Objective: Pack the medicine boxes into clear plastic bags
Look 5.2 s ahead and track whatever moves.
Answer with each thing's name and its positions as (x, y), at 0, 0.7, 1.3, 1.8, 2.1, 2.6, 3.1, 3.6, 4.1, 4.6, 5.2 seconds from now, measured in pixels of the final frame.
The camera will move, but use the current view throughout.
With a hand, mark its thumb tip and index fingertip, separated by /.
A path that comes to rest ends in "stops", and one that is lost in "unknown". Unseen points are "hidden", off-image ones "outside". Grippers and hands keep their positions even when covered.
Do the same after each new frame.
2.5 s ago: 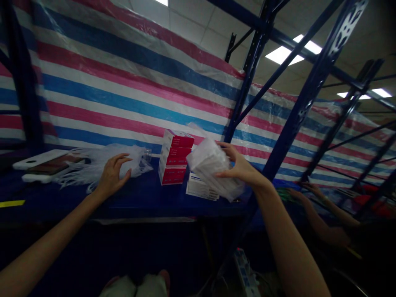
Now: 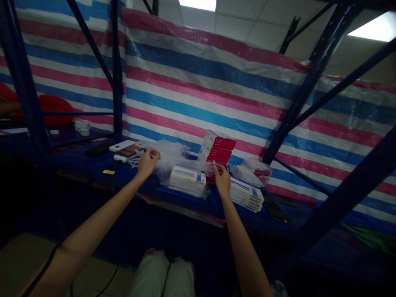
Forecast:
stack of white and blue medicine boxes: (187, 180) (187, 180) (188, 180) (182, 181) (176, 175) (175, 176) (175, 162) (247, 172) (245, 178) stops
clear drawstring bag: (183, 171) (183, 189) (190, 196) (182, 197) (176, 192) (177, 192) (171, 183) (165, 177) stops
left hand: (160, 152)/(159, 154) (176, 185)/(174, 186) (172, 168)/(175, 166) (170, 170)/(172, 170) (162, 170)/(165, 167) (163, 167)/(165, 164) (161, 169)/(161, 175) (188, 182)/(188, 181) (236, 201)/(225, 179) (232, 200)/(227, 179) (231, 198)/(227, 179)
right hand: (215, 167)/(214, 164) (189, 189)/(187, 190) (209, 180)/(206, 176) (201, 179)/(198, 177) (194, 180)/(191, 176) (178, 177)/(181, 162) (175, 165)/(183, 147) (249, 177)/(246, 156) (245, 180)/(244, 163) stops

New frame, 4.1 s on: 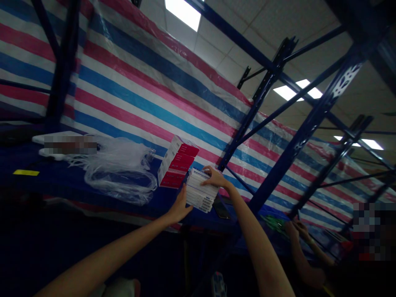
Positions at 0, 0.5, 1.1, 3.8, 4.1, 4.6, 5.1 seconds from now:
clear drawstring bag: (122, 183) (122, 183) (122, 183) (144, 177) (136, 178) (121, 177) (129, 180)
left hand: (192, 204)/(185, 184) (189, 204)/(187, 184) (188, 202)/(188, 184) (135, 147)/(142, 137) (135, 146)/(139, 135) (138, 146)/(142, 139) unknown
right hand: (202, 185)/(203, 170) (202, 185)/(202, 170) (202, 185)/(202, 171) (161, 196)/(162, 187) (147, 187)/(138, 196) (132, 179)/(129, 185) (146, 177)/(143, 179)

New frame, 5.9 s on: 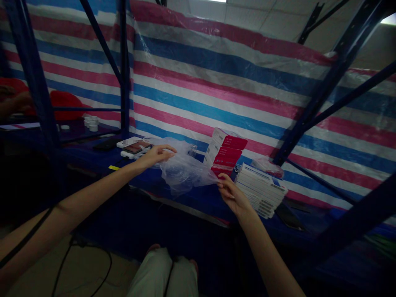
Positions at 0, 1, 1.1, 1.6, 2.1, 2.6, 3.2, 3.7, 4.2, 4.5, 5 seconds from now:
clear drawstring bag: (184, 172) (183, 170) (185, 168) (172, 153) (167, 165) (170, 164) (167, 163) (169, 168) (161, 186) (165, 189) (152, 200)
left hand: (174, 155)/(175, 154) (167, 145)/(161, 148) (166, 141)/(162, 143) (159, 118)/(158, 119) (145, 175)/(147, 167) (164, 178)/(166, 178) (138, 157)/(139, 162) (149, 169)/(154, 161) (137, 191)/(124, 179) (145, 198)/(138, 193) unknown
right hand: (220, 181)/(220, 178) (220, 162)/(221, 165) (219, 159)/(219, 161) (196, 148)/(197, 151) (191, 163)/(193, 162) (180, 187)/(176, 181) (199, 183)/(198, 184) (191, 183)/(188, 184) (182, 199)/(175, 194) (180, 201)/(172, 200) (164, 221)/(159, 216)

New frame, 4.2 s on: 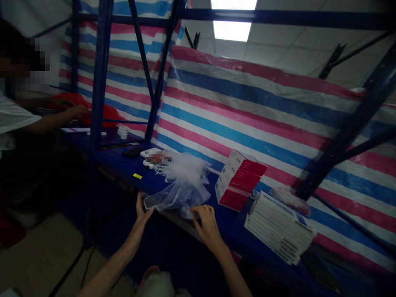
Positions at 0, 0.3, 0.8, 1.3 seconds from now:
clear drawstring bag: (176, 199) (180, 203) (168, 211) (166, 213)
left hand: (155, 200)/(144, 185) (161, 208)/(154, 202) unknown
right hand: (196, 217)/(190, 210) (193, 219)/(186, 216) (176, 237)/(173, 229) (180, 230)/(176, 217)

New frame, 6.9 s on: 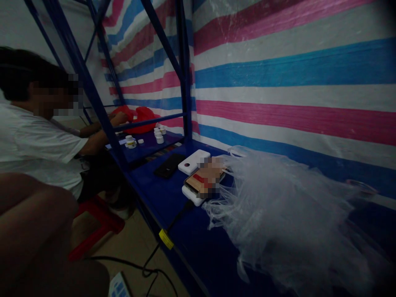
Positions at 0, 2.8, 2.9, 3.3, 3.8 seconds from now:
smartphone with lit screen: (207, 177) (196, 184) (196, 185) (196, 170) (198, 172)

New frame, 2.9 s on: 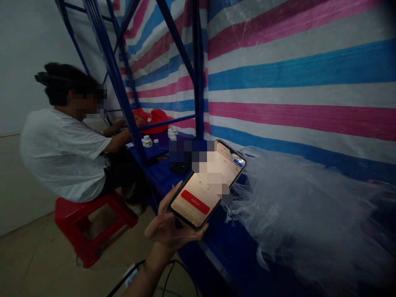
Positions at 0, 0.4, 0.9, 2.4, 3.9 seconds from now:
smartphone with lit screen: (208, 184) (208, 170) (210, 172) (192, 147) (244, 200)
left hand: (208, 219)/(176, 197) (211, 196)/(187, 181) (220, 209)/(200, 180) (171, 171)/(150, 173) unknown

